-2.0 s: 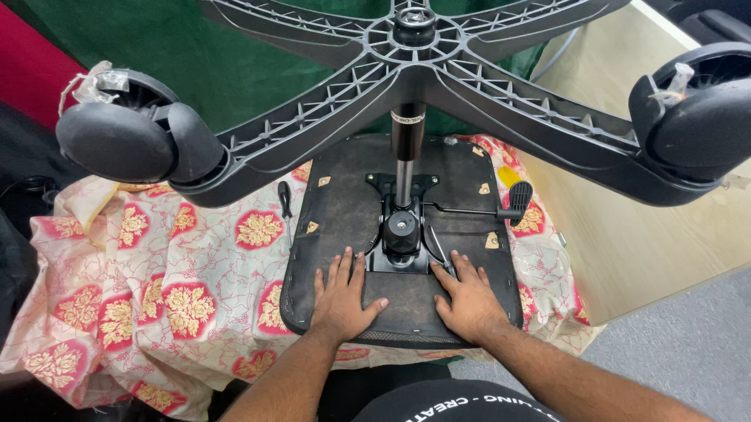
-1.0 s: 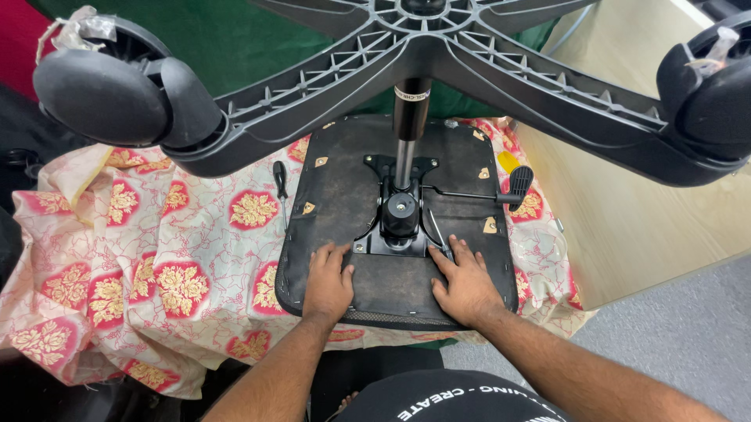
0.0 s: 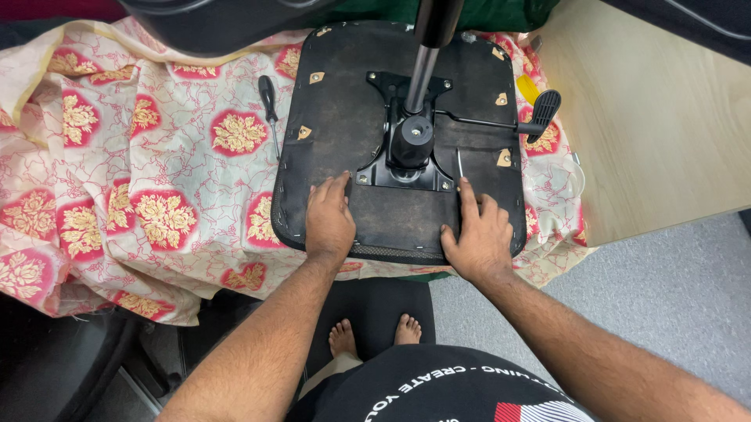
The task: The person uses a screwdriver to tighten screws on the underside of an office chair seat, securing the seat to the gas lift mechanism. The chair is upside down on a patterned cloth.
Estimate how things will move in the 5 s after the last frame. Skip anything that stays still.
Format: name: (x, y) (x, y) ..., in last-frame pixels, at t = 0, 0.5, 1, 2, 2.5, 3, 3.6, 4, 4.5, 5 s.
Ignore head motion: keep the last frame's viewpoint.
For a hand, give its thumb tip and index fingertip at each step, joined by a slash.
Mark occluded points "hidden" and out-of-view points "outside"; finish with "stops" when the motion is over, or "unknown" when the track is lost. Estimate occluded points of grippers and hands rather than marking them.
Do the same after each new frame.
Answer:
black-handled flathead screwdriver: (462, 179) (461, 205) (469, 198) (380, 165) (367, 161) (361, 158) (372, 151) (366, 149) (375, 150) (364, 153)
left hand: (342, 197)/(346, 174) (350, 200)/(344, 170) (363, 205)/(349, 173) (363, 206)/(351, 177) stops
right hand: (448, 234)/(468, 184) (463, 234)/(474, 208) (483, 220)/(485, 201) (392, 165)/(396, 146) (369, 149)/(395, 144) (359, 152)/(377, 135) (374, 147)/(384, 128) (368, 149)/(363, 129) (374, 127)/(390, 103) (373, 150)/(355, 127)

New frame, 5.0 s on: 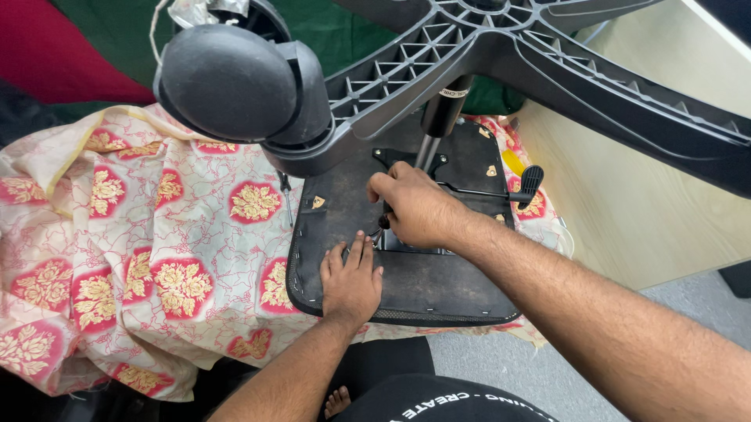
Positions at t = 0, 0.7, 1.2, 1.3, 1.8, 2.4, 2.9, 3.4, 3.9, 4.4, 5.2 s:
right hand: (393, 219)/(378, 198) (387, 204)/(394, 186) (388, 203)/(398, 186) (388, 219)/(384, 200) (386, 211)/(396, 193) (381, 217)/(384, 201) (388, 219)/(391, 205) (386, 211)/(397, 196) (391, 207)/(401, 190) (393, 220)/(396, 194) (391, 207)/(403, 194)

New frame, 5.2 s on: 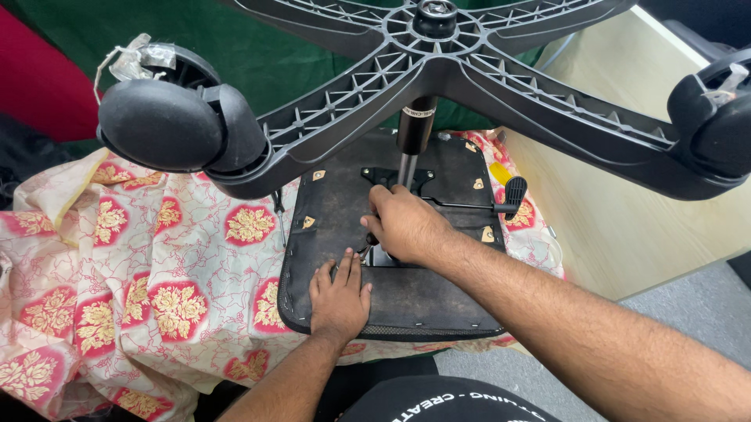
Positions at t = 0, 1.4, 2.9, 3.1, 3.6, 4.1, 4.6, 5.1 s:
right hand: (367, 222)/(379, 210) (378, 240)/(375, 230) (369, 237)/(359, 215) (367, 222)/(377, 209) stops

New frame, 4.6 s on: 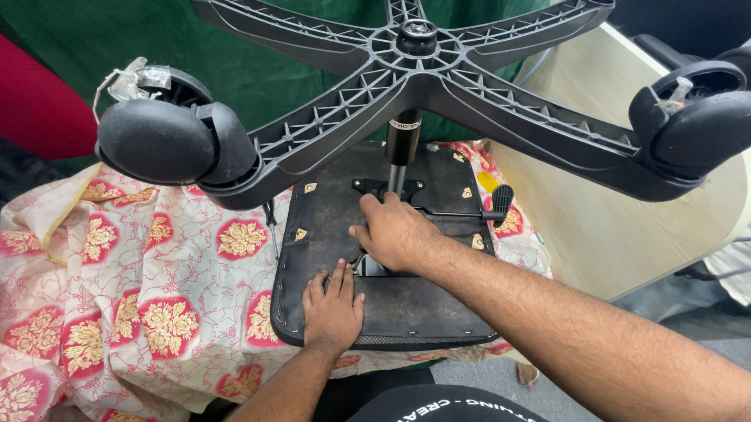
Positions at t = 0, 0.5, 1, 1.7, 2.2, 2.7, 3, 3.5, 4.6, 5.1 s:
right hand: (360, 232)/(373, 213) (360, 236)/(369, 215) (349, 238)/(360, 220) (358, 235)/(363, 223) (359, 239)/(364, 224) (364, 236)/(371, 217) (364, 244)/(354, 219) (363, 248)/(352, 232) stops

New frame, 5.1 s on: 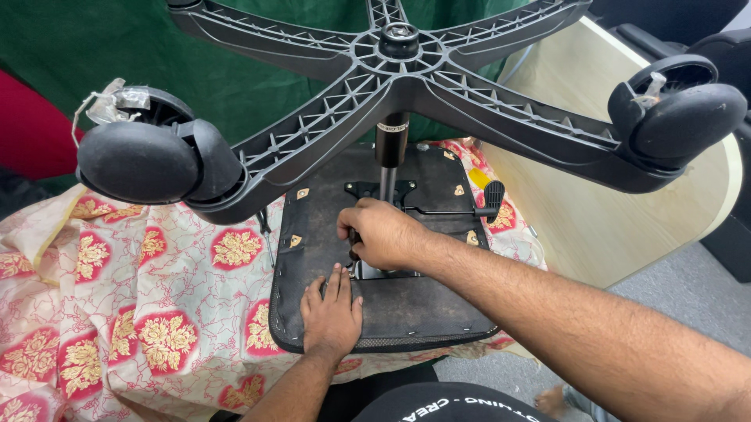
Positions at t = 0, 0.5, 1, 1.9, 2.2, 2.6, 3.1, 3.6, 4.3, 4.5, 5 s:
right hand: (357, 253)/(348, 236) (351, 245)/(354, 227) (351, 238)/(358, 220) (353, 249)/(343, 224) (351, 248)/(350, 229) (348, 239)/(356, 221) (351, 238)/(360, 222) (346, 237)/(360, 223) (351, 249)/(352, 233) (356, 253)/(344, 232) (353, 256)/(344, 237)

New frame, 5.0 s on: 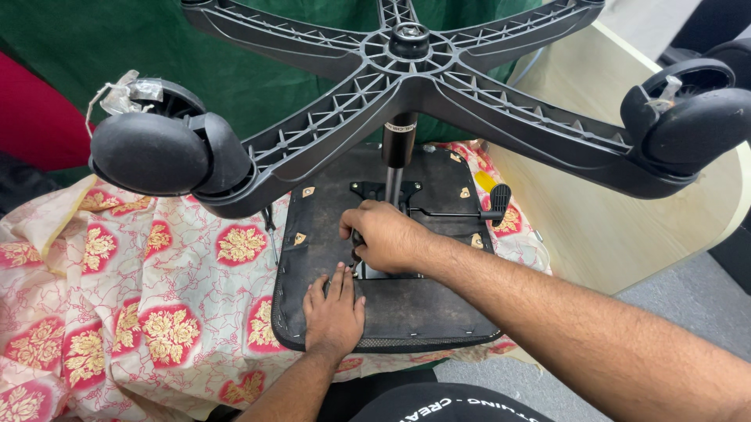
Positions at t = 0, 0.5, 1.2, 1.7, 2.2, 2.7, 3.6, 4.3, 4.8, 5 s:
right hand: (358, 254)/(349, 235) (358, 250)/(348, 228) (363, 253)/(344, 233) (361, 248)/(352, 235) (358, 252)/(346, 240) (361, 252)/(352, 233) (359, 237)/(367, 226) (358, 255)/(352, 233) (356, 248)/(354, 226) (358, 246)/(348, 226)

